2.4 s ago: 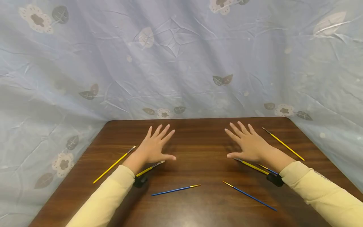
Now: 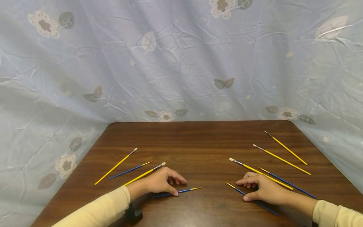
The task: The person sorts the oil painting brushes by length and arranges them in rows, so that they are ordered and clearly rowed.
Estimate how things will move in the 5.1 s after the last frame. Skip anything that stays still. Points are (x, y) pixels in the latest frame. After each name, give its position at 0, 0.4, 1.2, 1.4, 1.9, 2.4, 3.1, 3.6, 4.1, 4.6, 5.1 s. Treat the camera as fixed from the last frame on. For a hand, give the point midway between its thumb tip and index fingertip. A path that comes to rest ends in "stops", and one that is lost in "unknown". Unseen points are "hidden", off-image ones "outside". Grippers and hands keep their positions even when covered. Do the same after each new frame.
thin blue paintbrush: (177, 192) (177, 189) (175, 186) (174, 184) (175, 178) (174, 174) (177, 161) (178, 155) (181, 148) (182, 140) (184, 135)
thin blue paintbrush: (251, 199) (252, 194) (252, 189) (252, 188) (249, 180) (243, 171) (226, 159) (217, 153) (211, 146) (208, 139) (208, 136)
left hand: (183, 187) (182, 187) (181, 184) (180, 181) (179, 175) (178, 169) (179, 155) (179, 150) (181, 144) (182, 138) (184, 134)
right hand: (238, 189) (239, 187) (239, 185) (239, 185) (237, 176) (232, 165) (220, 152) (211, 144) (209, 139) (208, 134) (208, 130)

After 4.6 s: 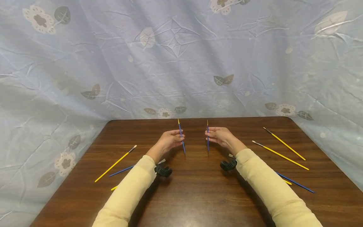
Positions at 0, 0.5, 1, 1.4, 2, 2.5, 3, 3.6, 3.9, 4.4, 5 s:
thin blue paintbrush: (181, 137) (184, 132) (186, 132) (188, 132) stops
left hand: (182, 135) (184, 130) (186, 131) (188, 131) (189, 131) (189, 132) stops

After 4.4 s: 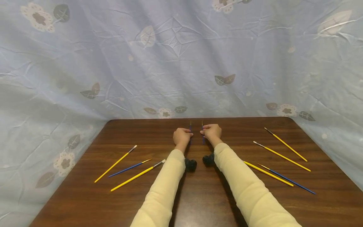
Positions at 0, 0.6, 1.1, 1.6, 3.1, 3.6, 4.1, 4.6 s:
left hand: (191, 132) (192, 133) (192, 133) (192, 132) (175, 130) (160, 142) (144, 154) (132, 165)
right hand: (201, 129) (201, 129) (201, 129) (202, 129) (218, 123) (232, 128) (252, 140) (270, 148)

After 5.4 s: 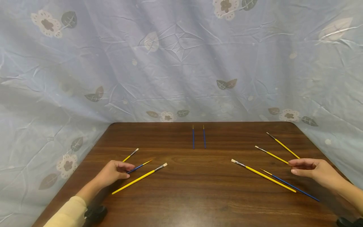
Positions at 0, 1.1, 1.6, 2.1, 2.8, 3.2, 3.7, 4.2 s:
thin blue paintbrush: (132, 170) (132, 171) (132, 171) (132, 171) (132, 170) (133, 167) (134, 162) (142, 155)
thin blue paintbrush: (290, 185) (290, 185) (290, 185) (290, 183) (290, 181) (288, 174) (282, 166) (267, 155)
left hand: (133, 171) (132, 171) (132, 171) (132, 171) (132, 168) (133, 166) (134, 162) (143, 156)
right hand: (289, 165) (293, 184) (293, 185) (293, 183) (293, 182) (290, 176) (282, 166) (267, 156)

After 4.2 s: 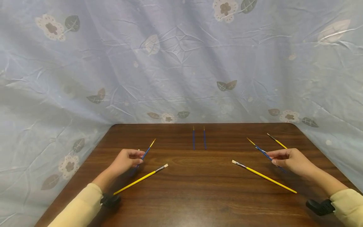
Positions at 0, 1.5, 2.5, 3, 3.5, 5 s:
thin blue paintbrush: (143, 156) (170, 140) (180, 136) stops
thin blue paintbrush: (268, 156) (230, 136) (217, 135) stops
left hand: (144, 157) (170, 140) (179, 135) (181, 136) stops
right hand: (268, 157) (228, 137) (215, 134) stops

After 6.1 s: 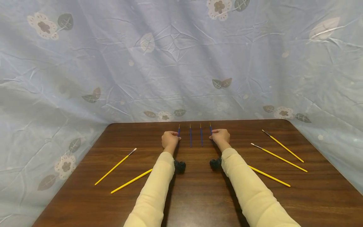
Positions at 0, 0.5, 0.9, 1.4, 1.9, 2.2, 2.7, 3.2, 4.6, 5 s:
left hand: (179, 136) (179, 135) (179, 135) (178, 134) (177, 133) (173, 137) (163, 148) (154, 163) (141, 174) (142, 175)
right hand: (210, 134) (210, 134) (210, 134) (212, 131) (215, 128) (218, 130) (226, 136) (240, 146) (254, 167) (253, 168)

